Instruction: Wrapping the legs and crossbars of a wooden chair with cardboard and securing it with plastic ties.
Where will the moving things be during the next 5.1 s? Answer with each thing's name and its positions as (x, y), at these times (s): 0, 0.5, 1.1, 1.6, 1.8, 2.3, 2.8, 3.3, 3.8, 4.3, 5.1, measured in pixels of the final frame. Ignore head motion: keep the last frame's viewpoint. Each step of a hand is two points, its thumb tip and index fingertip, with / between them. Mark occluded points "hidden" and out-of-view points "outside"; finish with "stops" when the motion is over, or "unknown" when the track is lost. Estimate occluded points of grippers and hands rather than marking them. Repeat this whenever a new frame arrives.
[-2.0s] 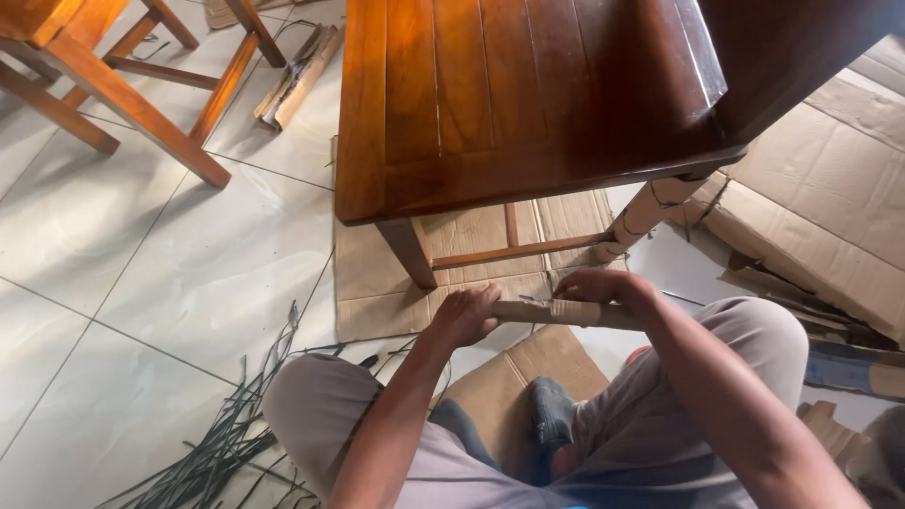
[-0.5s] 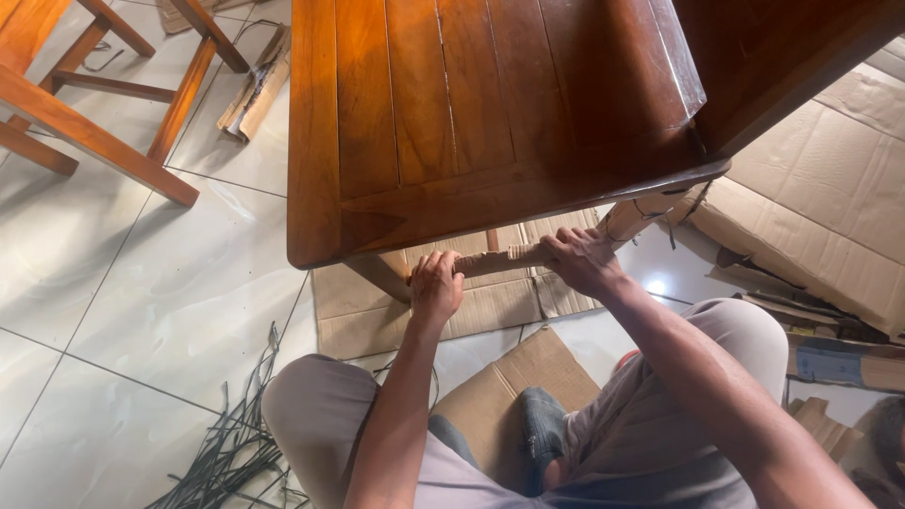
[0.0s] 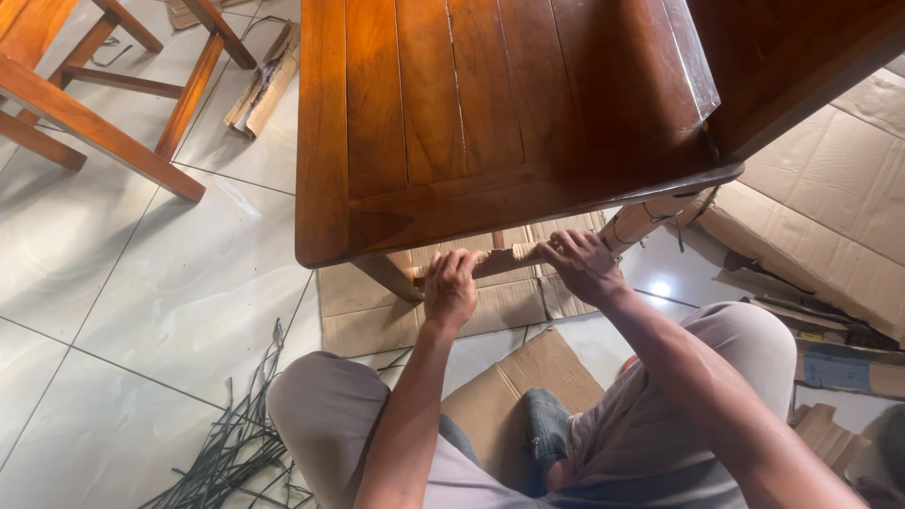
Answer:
left hand: (467, 275)/(479, 252) (477, 278)/(479, 260) (477, 272)/(476, 264) (478, 282)/(474, 262) (473, 276)/(472, 268) (472, 272)/(471, 266) (494, 282)/(478, 269) (495, 278)/(474, 258) (490, 292)/(480, 263) (455, 333)/(454, 329) (362, 404)/(367, 397)
right hand: (549, 259)/(546, 252) (551, 267)/(537, 244) (544, 266)/(541, 256) (546, 264)/(546, 252) (543, 266)/(541, 252) (518, 269)/(518, 263) (519, 269)/(523, 269) (527, 286)/(516, 244) (516, 311)/(510, 279) (502, 370)/(501, 357) (391, 423)/(389, 411)

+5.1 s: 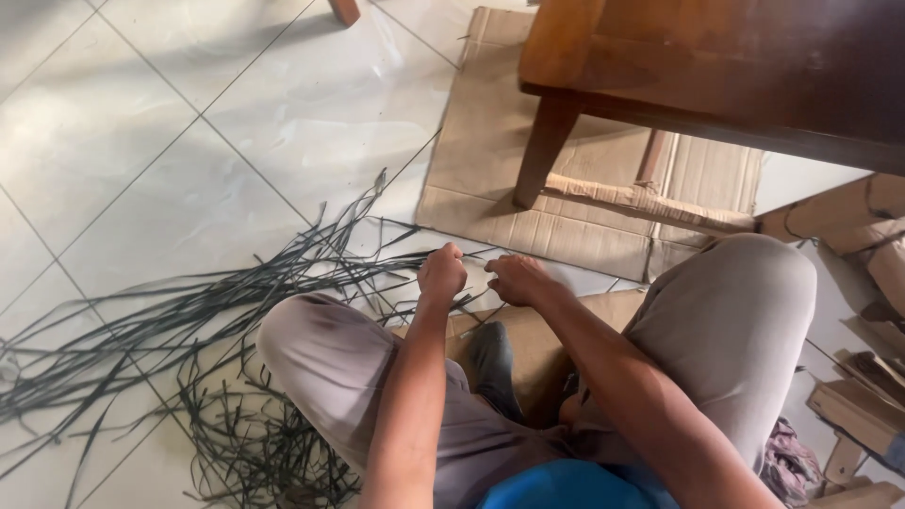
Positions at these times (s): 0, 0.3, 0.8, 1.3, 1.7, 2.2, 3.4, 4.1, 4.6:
black plastic tie: (481, 253) (481, 253) (463, 253) (463, 249) (465, 247) (509, 241) (621, 232) (719, 241) (703, 250)
left hand: (456, 261)/(460, 258) (441, 282)/(448, 274) (448, 288)/(446, 283) (435, 263)/(440, 264) (434, 256)/(434, 250) (504, 239)/(500, 238) (634, 227)/(629, 229) (741, 214)/(731, 213) (738, 204)/(740, 199)
right hand: (491, 282)/(488, 273) (479, 281)/(477, 272) (484, 269)/(482, 265) (492, 302)/(483, 299) (491, 270)/(485, 269) (510, 248)/(513, 242) (614, 250)/(620, 245) (739, 257)/(732, 263) (711, 280)/(704, 286)

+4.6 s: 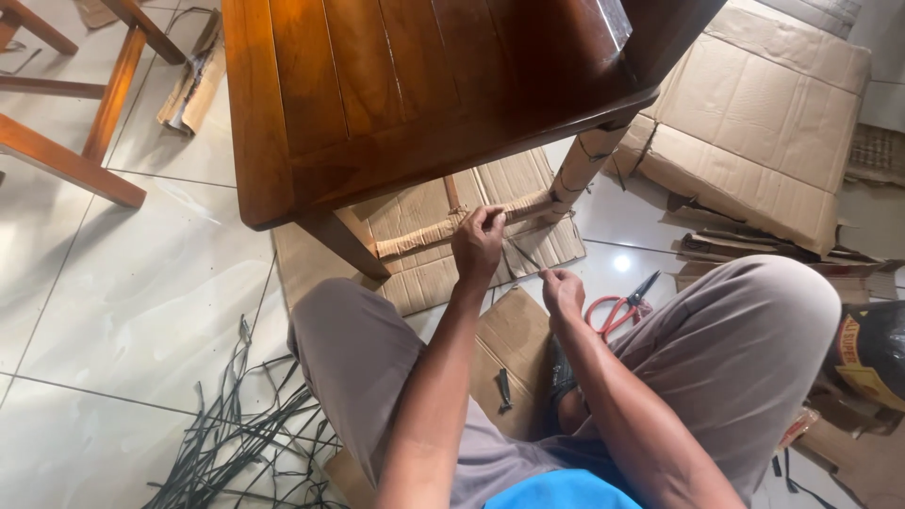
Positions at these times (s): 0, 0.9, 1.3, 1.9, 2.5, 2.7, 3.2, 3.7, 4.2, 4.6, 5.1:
black plastic tie: (522, 250) (523, 215) (517, 215) (519, 211) (523, 218) (523, 217) (531, 215) (529, 216) (533, 207) stops
left hand: (502, 216)/(503, 211) (514, 220)/(515, 201) (517, 218)/(510, 212) (523, 207)/(510, 220) (516, 217)/(509, 213) (510, 216)/(512, 222) (527, 198)/(523, 204) (529, 209)/(533, 207) (532, 211)/(537, 205) (527, 212)/(531, 209) (527, 203)/(527, 208)
right hand: (540, 271)/(542, 276) (536, 219)/(534, 222) (535, 198)/(528, 209) (526, 191)/(525, 211) (525, 195)/(525, 214) (527, 198)/(529, 215) (541, 220)/(533, 221) (531, 233)/(531, 218) (537, 212)/(534, 209) (541, 205)/(546, 202) (539, 211)/(539, 207)

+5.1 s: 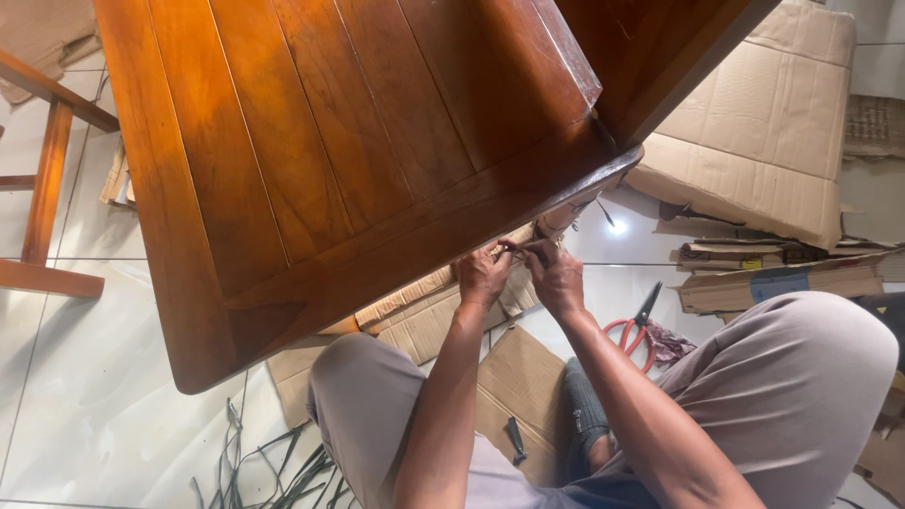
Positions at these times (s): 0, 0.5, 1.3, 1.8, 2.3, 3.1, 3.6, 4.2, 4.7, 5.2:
left hand: (510, 249)/(511, 252) (504, 262)/(504, 247) (499, 245)/(490, 239) (491, 247)/(491, 251) (492, 249)/(494, 256) (490, 244)/(494, 255) (489, 251)/(492, 260) (494, 249)/(498, 253) (491, 249)/(498, 248) (504, 249)/(502, 246)
right hand: (525, 256)/(523, 251) (525, 255)/(522, 246) (528, 259)/(524, 250) (531, 267)/(523, 260) (531, 270)/(523, 264) (521, 248)/(527, 247) (520, 250)/(516, 246) (524, 239)/(527, 239) (510, 244)/(512, 241) (513, 241)/(515, 243)

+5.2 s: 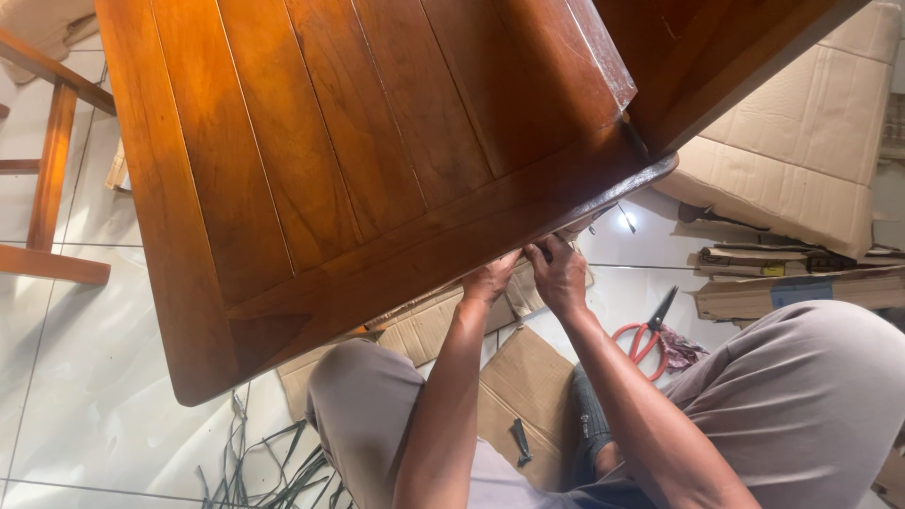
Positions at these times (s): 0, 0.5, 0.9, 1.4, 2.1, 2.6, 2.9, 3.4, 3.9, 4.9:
right hand: (524, 246)/(527, 248) (526, 243)/(532, 243) (527, 243)/(527, 248) (529, 242)/(531, 247) (527, 249)/(529, 247) (525, 250)/(525, 245) (525, 251)/(523, 245) (526, 249)/(524, 243) (526, 248)/(527, 245) (531, 271)/(532, 275)

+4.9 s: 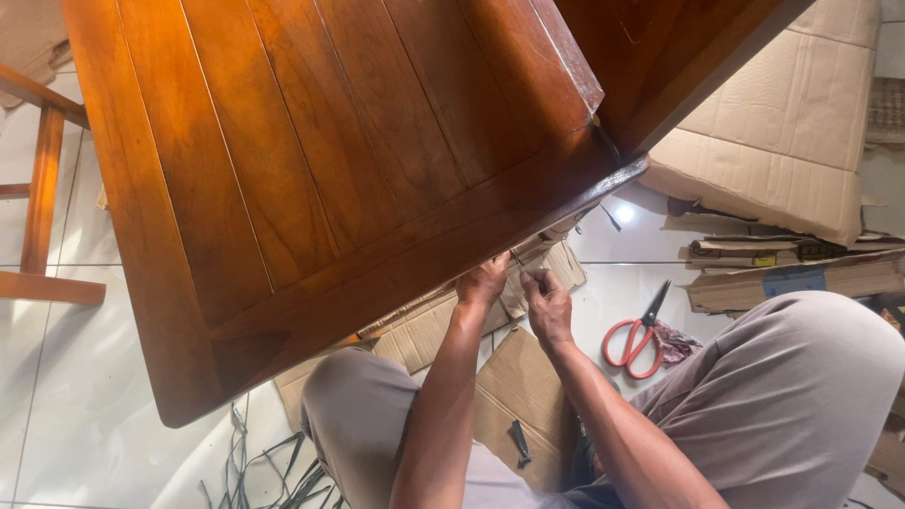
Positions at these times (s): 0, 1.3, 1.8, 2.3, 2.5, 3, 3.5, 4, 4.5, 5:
black plastic tie: hidden hidden hidden (334, 444) (334, 444) (339, 453) (339, 430) (338, 434) (354, 412) (409, 377)
left hand: (510, 254)/(491, 250) (456, 308)/(466, 297) (349, 410)/(350, 396) (381, 453)/(380, 434) (366, 465)/(363, 453) (348, 494)/(344, 491) (314, 450)/(314, 439) (304, 445)/(300, 437) (295, 417)/(302, 415) (362, 362)/(371, 369)
right hand: (521, 275)/(523, 278) (498, 343)/(499, 345) (417, 400)/(423, 400) (378, 442)/(384, 435) (366, 457)/(370, 450) (365, 462)/(369, 455) (351, 451)/(355, 439) (344, 440)/(351, 439) (376, 420)/(383, 429) (430, 398)/(430, 381)

